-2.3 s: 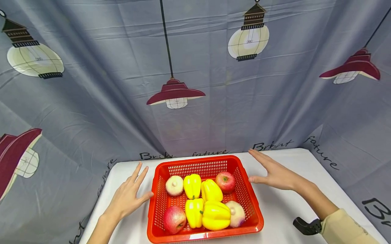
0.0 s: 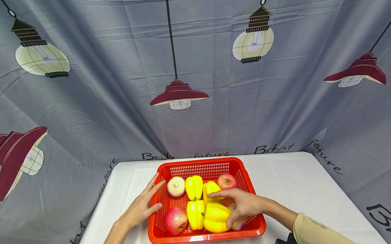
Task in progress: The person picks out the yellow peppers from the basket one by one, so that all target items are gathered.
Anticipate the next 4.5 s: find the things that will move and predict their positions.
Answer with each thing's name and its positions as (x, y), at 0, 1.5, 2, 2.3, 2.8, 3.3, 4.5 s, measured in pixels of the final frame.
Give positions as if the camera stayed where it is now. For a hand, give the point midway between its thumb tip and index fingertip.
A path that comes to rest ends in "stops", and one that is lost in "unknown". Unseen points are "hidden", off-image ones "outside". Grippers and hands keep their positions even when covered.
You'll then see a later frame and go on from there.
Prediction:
yellow bell pepper: (218, 218) (217, 218) (217, 217) (217, 216) (220, 204) (224, 202) (244, 186)
right hand: (220, 210) (215, 218) (216, 216) (216, 213) (220, 201) (225, 198) (250, 181)

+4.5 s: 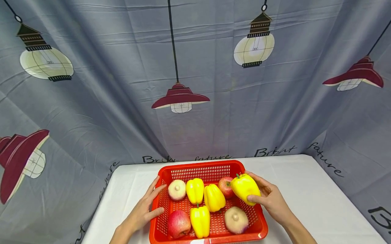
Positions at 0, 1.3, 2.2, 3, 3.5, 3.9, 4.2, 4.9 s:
yellow bell pepper: (246, 189) (268, 187) stops
right hand: (251, 185) (276, 181) (278, 184) (280, 185) (281, 185) (287, 184) (292, 185) (293, 184)

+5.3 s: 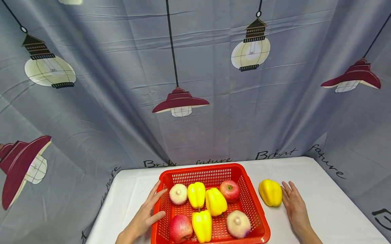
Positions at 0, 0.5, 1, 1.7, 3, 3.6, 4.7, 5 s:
right hand: (294, 186) (287, 182) (276, 188) (259, 191) (217, 199) (214, 199) (214, 204) (215, 206)

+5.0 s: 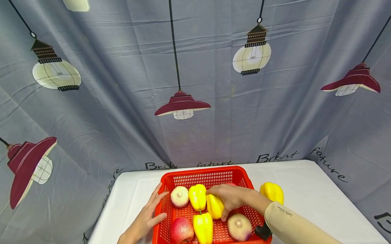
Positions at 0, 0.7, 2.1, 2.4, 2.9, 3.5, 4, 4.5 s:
yellow bell pepper: (216, 205) (216, 201) (224, 191) (230, 196) (245, 198) (264, 203) (281, 211) (289, 224)
right hand: (216, 208) (217, 203) (227, 190) (234, 192) (249, 195) (268, 200) (285, 207) (292, 218)

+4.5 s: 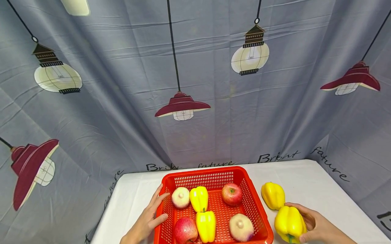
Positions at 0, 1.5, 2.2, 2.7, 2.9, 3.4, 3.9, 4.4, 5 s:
right hand: (294, 218) (289, 226) (286, 223) (286, 220) (287, 217) (288, 217) (295, 216) (297, 207) (284, 200)

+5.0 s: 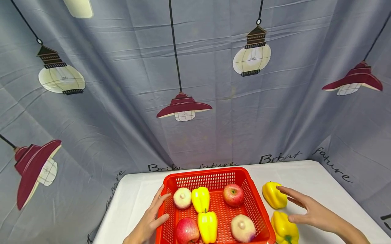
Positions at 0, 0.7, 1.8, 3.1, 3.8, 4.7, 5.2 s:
yellow bell pepper: (200, 199) (200, 199) (200, 199) (201, 199) (201, 200) (202, 195) (207, 184)
right hand: (286, 201) (263, 194) (232, 192) (204, 197) (202, 200) (204, 193) (211, 180)

